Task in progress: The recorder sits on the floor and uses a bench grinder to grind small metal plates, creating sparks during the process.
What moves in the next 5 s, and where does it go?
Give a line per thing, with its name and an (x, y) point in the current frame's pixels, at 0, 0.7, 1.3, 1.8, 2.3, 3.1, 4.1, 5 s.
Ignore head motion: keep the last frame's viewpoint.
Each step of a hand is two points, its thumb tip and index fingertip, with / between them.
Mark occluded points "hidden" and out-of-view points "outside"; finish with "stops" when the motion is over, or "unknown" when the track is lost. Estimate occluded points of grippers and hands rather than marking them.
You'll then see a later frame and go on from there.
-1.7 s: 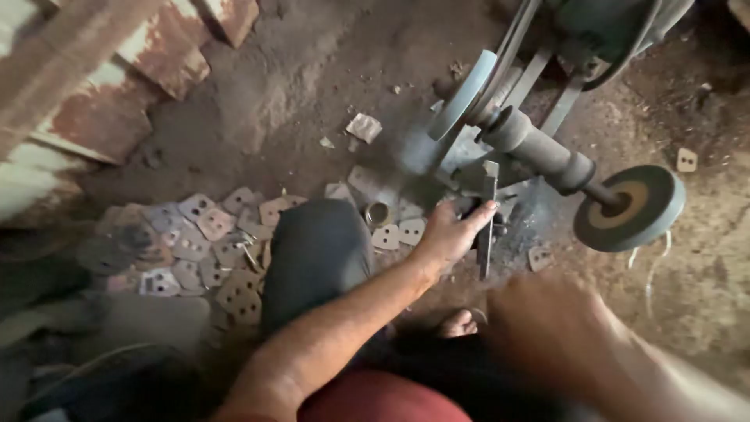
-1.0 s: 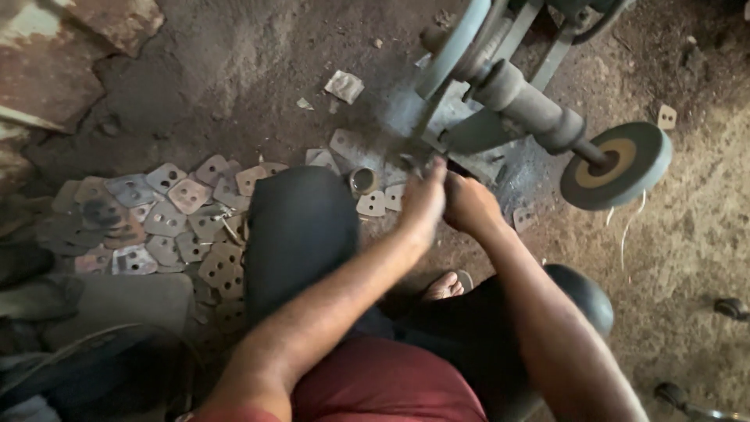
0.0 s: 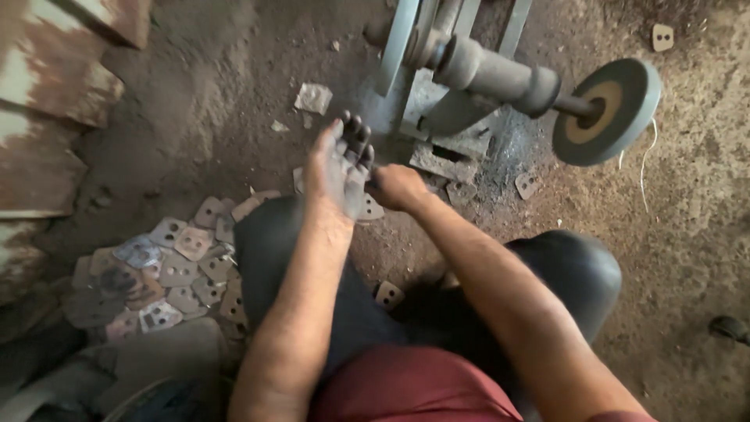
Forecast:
long steel tool bit with a shiny tip: hidden (392, 128) (449, 124) (448, 125) (445, 130) (448, 133) hidden (462, 140)
left hand: (334, 124)/(346, 118) (379, 112)/(393, 118) (448, 133)/(446, 118) (445, 135)/(434, 116) (442, 142)/(433, 129) (444, 140)/(443, 127) (388, 126)/(357, 120) (471, 145)/(465, 132)
right hand: (369, 189)/(379, 187) (413, 175)/(423, 151) (481, 119)/(470, 113) (493, 109)/(475, 111) (481, 109)/(467, 112) (485, 108)/(467, 117) (419, 151)/(423, 134) (444, 147)/(445, 122)

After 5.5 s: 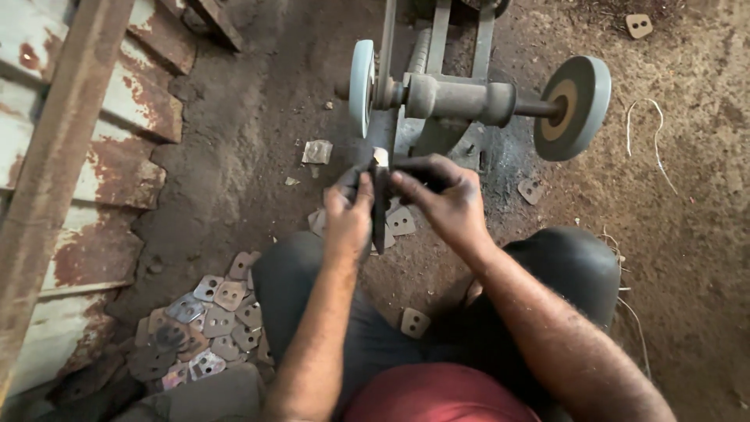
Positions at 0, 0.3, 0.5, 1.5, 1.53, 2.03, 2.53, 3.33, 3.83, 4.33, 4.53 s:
long steel tool bit with a shiny tip: (380, 199) (379, 209) (380, 211) (386, 199) (387, 198) (387, 198) (394, 191) (374, 176) (383, 186) (364, 185) (349, 177)
left hand: (367, 175)/(377, 171) (371, 177)/(386, 182) (372, 179)/(384, 182) (377, 184)/(379, 189) (377, 184)/(379, 189) (375, 185)/(386, 194) (391, 188)/(402, 192) (368, 172)/(377, 161) (380, 179)/(399, 171) (365, 155)/(366, 153) (357, 142)/(358, 146)
right hand: (396, 181)/(396, 170) (398, 178)/(396, 168) (398, 180)/(398, 170) (402, 183)/(399, 179) (402, 183)/(399, 179) (428, 265)/(440, 254) (406, 377)/(425, 375) (375, 204)/(380, 183) (383, 199)/(389, 187) (370, 178)/(366, 173) (361, 163)/(351, 166)

